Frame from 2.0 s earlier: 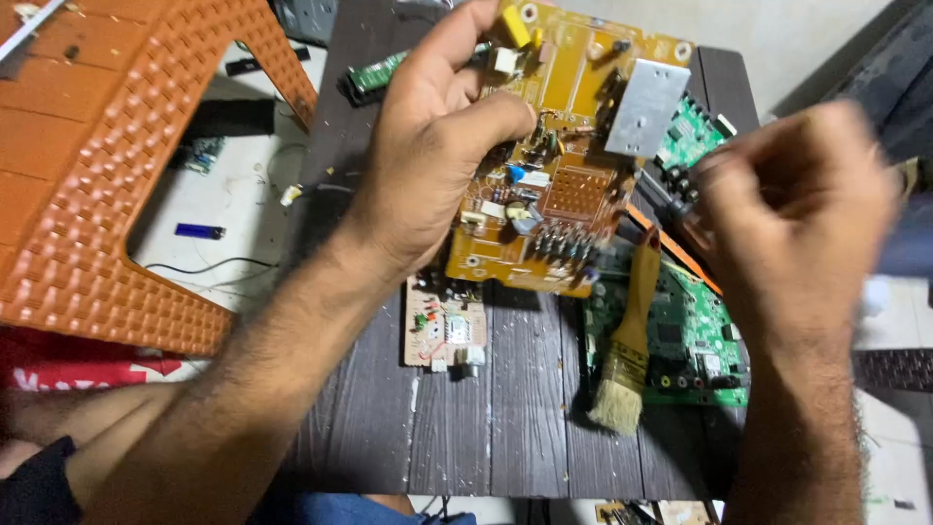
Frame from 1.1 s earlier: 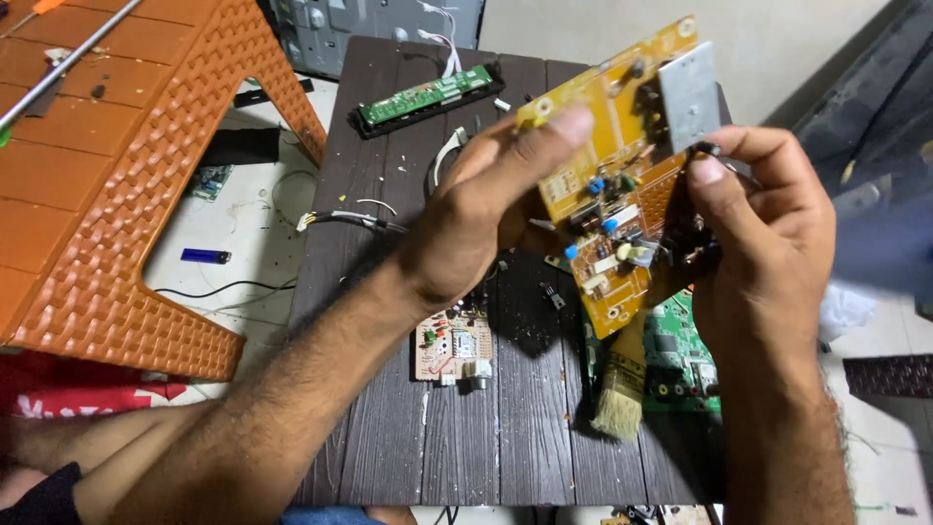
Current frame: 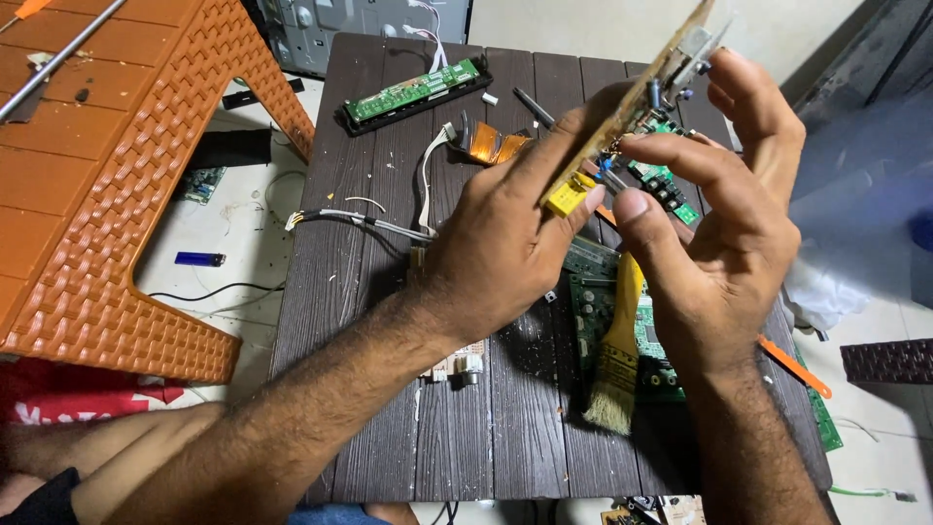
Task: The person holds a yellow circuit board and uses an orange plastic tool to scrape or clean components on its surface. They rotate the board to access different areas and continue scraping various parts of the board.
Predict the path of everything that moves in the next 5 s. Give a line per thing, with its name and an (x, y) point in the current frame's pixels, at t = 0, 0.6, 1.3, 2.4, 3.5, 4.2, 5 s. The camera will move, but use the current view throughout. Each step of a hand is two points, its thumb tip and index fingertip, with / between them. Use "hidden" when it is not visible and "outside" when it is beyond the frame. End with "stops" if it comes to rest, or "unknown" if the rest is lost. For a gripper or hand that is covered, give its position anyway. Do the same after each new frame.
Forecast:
yellow circuit board: (634, 117) (701, 117) (647, 129) (575, 141) (656, 209) (681, 217) (681, 209)
orange saw blade tool: (773, 353) (773, 353) (773, 353) (735, 327) outside (687, 276) (678, 277)
left hand: (600, 206)/(589, 95) (573, 183)/(671, 122) (575, 180)/(635, 97) (569, 169)/(551, 101) (621, 251)/(629, 152) (634, 274)/(657, 163) (629, 265)/(661, 156)
right hand: (625, 193)/(632, 141) (636, 181)/(650, 146) (640, 216)/(644, 182) (748, 372)/(760, 347) (851, 512)/(779, 485) (690, 285)/(698, 311) (692, 288)/(689, 312)

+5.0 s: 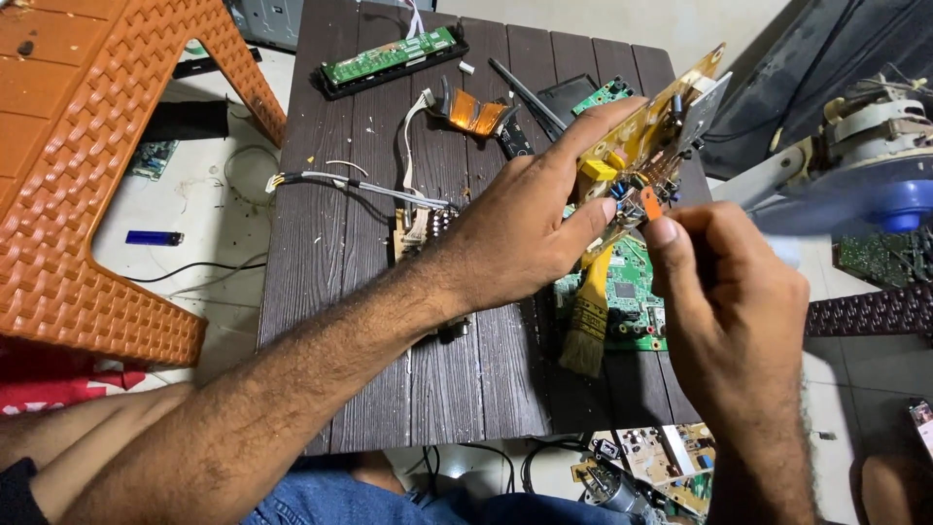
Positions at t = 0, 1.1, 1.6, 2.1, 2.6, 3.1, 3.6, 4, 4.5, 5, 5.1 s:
yellow circuit board: (652, 150) (657, 146) (642, 152) (641, 128) (637, 122) (624, 123) (632, 123) (631, 117) (607, 131) (616, 125) (616, 120)
orange saw blade tool: (652, 206) (629, 196) (708, 187) (643, 173) (656, 146) (705, 185) (663, 186) (651, 172) (699, 138) (640, 148) (633, 150)
left hand: (606, 204)/(635, 103) (608, 207)/(646, 104) (602, 204)/(628, 96) (580, 219)/(637, 99) (580, 209)/(632, 92) (597, 181)/(607, 63) (598, 199)/(623, 82) (574, 207)/(628, 88) (575, 158)/(589, 58) (574, 163)/(602, 57) (570, 165)/(606, 58)
right hand: (660, 223)/(657, 247) (635, 211)/(644, 231) (633, 192)/(671, 197) (641, 162)/(644, 169) (637, 163)/(659, 201) (636, 155)/(652, 153) (625, 161)/(616, 167) (627, 159)/(646, 170) (675, 155)/(699, 157) (636, 171)/(664, 187) (629, 170)/(656, 186)

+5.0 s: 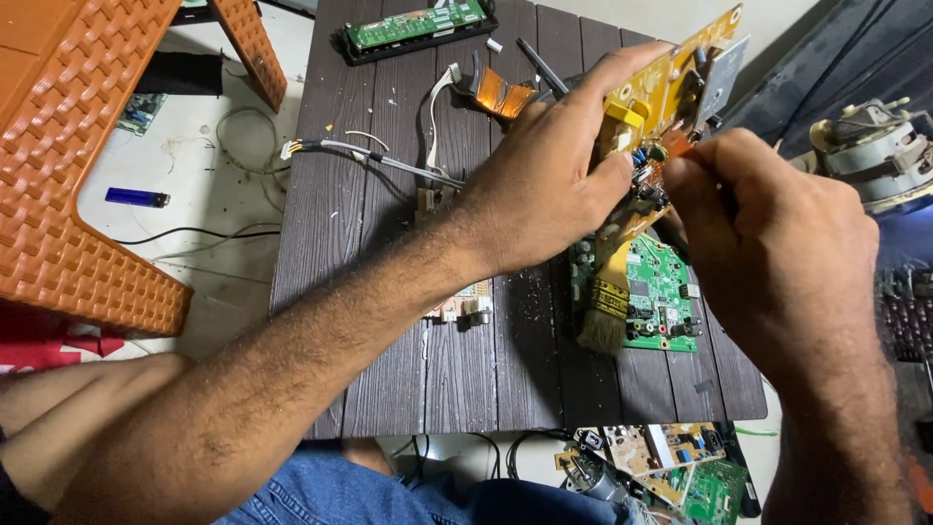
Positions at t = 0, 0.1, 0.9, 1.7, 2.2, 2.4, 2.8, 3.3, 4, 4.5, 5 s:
yellow circuit board: (671, 120) (673, 114) (677, 107) (682, 106) (672, 111) (666, 119) (673, 107) (683, 103) (668, 103) (669, 94) (662, 112)
orange saw blade tool: (679, 146) (671, 147) (671, 144) (654, 152) (698, 146) (718, 143) (689, 136) (721, 122) (696, 166) (679, 137) (744, 110)
left hand: (620, 156)/(665, 46) (617, 158)/(670, 47) (614, 161)/(678, 49) (612, 165)/(681, 59) (609, 165)/(671, 60) (602, 158)/(663, 53) (604, 178)/(671, 72) (611, 169)/(681, 67) (606, 165)/(666, 58) (591, 174)/(668, 64) (605, 135)/(646, 32)
right hand: (679, 169)/(703, 189) (671, 168)/(693, 187) (672, 161)/(700, 189) (655, 161)/(677, 239) (662, 165)/(665, 208) (655, 178)/(687, 195) (655, 154)/(676, 170) (682, 147)/(676, 171) (655, 153)/(652, 151) (665, 154)/(686, 160) (738, 134)/(735, 155)

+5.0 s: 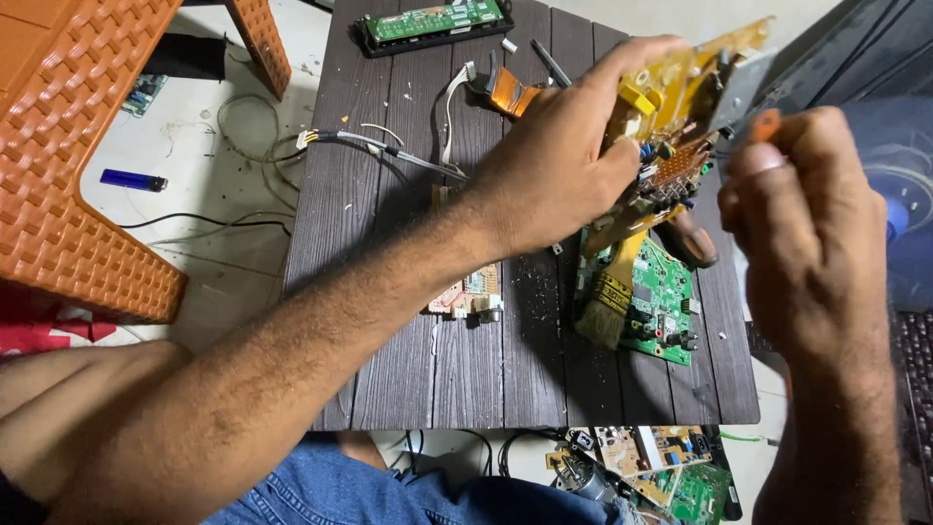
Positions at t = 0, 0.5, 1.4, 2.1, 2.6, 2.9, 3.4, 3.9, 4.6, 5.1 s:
yellow circuit board: (682, 124) (690, 123) (693, 112) (685, 118) (686, 114) (685, 115) (685, 112) (696, 93) stops
orange saw blade tool: (764, 127) (850, 343) (842, 366) (754, 126) (701, 167) (687, 176) (714, 147) (756, 169) (841, 367) (821, 361)
left hand: (624, 143)/(671, 45) (622, 152)/(693, 54) (617, 148)/(689, 51) (621, 149)/(678, 50) (624, 176)/(687, 71) (617, 178)/(686, 78) (626, 188)/(683, 74) (621, 150)/(694, 42) (622, 142)/(689, 32) (621, 144)/(690, 35)
right hand: (757, 149)/(752, 170) (719, 155)/(738, 158) (690, 167)/(700, 175) (699, 153)/(758, 161) (670, 151)/(665, 158) (669, 147)/(668, 154) (682, 162)/(708, 187) (675, 180)/(676, 142) (711, 158)/(717, 176) (688, 162)/(692, 169)

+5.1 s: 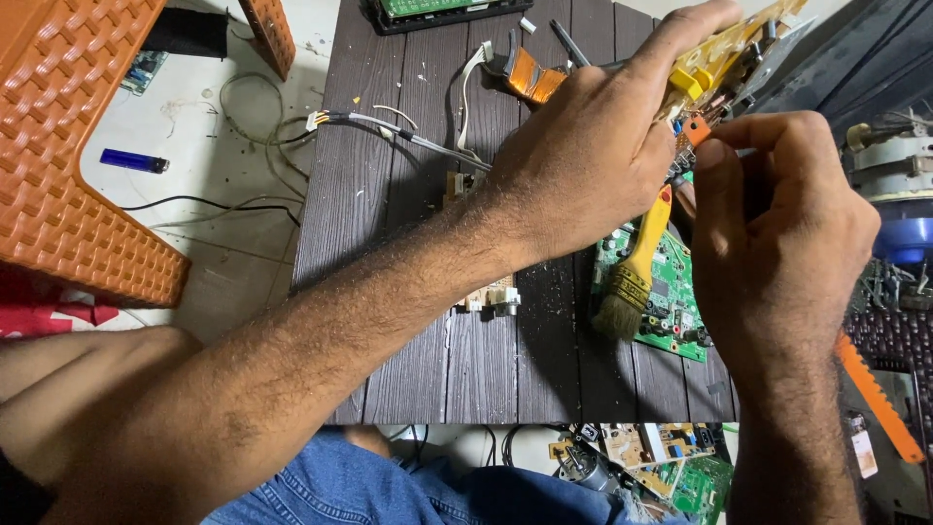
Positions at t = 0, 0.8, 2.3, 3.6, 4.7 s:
yellow circuit board: (725, 73) (723, 68) (735, 67) (777, 74) (781, 79)
orange saw blade tool: (851, 357) (882, 413) (714, 149) (760, 111) (758, 120)
left hand: (646, 125)/(728, 4) (639, 123)/(715, 5) (633, 165)/(734, 28) (679, 115)/(771, 2) (667, 132)/(779, 14)
right hand: (716, 145)/(721, 153) (722, 119)/(737, 157) (742, 106)/(720, 115) (778, 115)/(783, 140) (783, 124)/(785, 139)

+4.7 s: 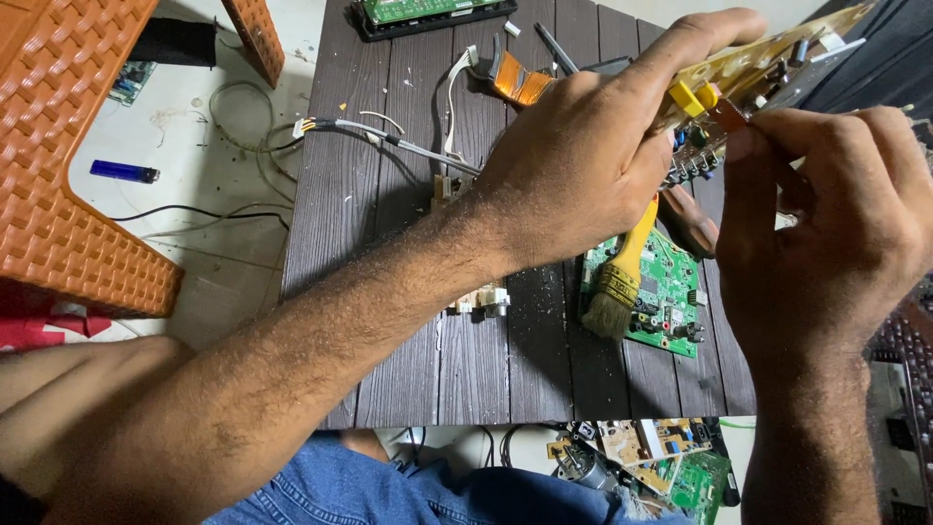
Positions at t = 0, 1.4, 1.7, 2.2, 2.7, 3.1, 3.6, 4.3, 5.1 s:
yellow circuit board: (751, 80) (739, 85) (743, 83) (748, 89) (766, 81) (775, 84) (768, 85) (720, 107) (737, 85)
orange saw blade tool: (732, 120) (753, 145) (732, 186) (814, 125) (788, 145) (790, 148) (811, 128) (828, 130) (710, 154)
left hand: (645, 133)/(745, 17) (626, 179)/(733, 40) (655, 140)/(723, 17) (640, 156)/(744, 32) (670, 156)/(751, 40) (668, 151)/(761, 42) (660, 153)/(750, 45) (637, 134)/(726, 26) (644, 137)/(732, 12)
right hand: (756, 123)/(758, 138) (707, 132)/(706, 141) (706, 153)/(701, 165) (732, 127)/(729, 165) (727, 147)/(721, 157) (722, 150)/(724, 148) (712, 147)/(723, 163) (780, 137)/(779, 181) (719, 167)/(728, 176)

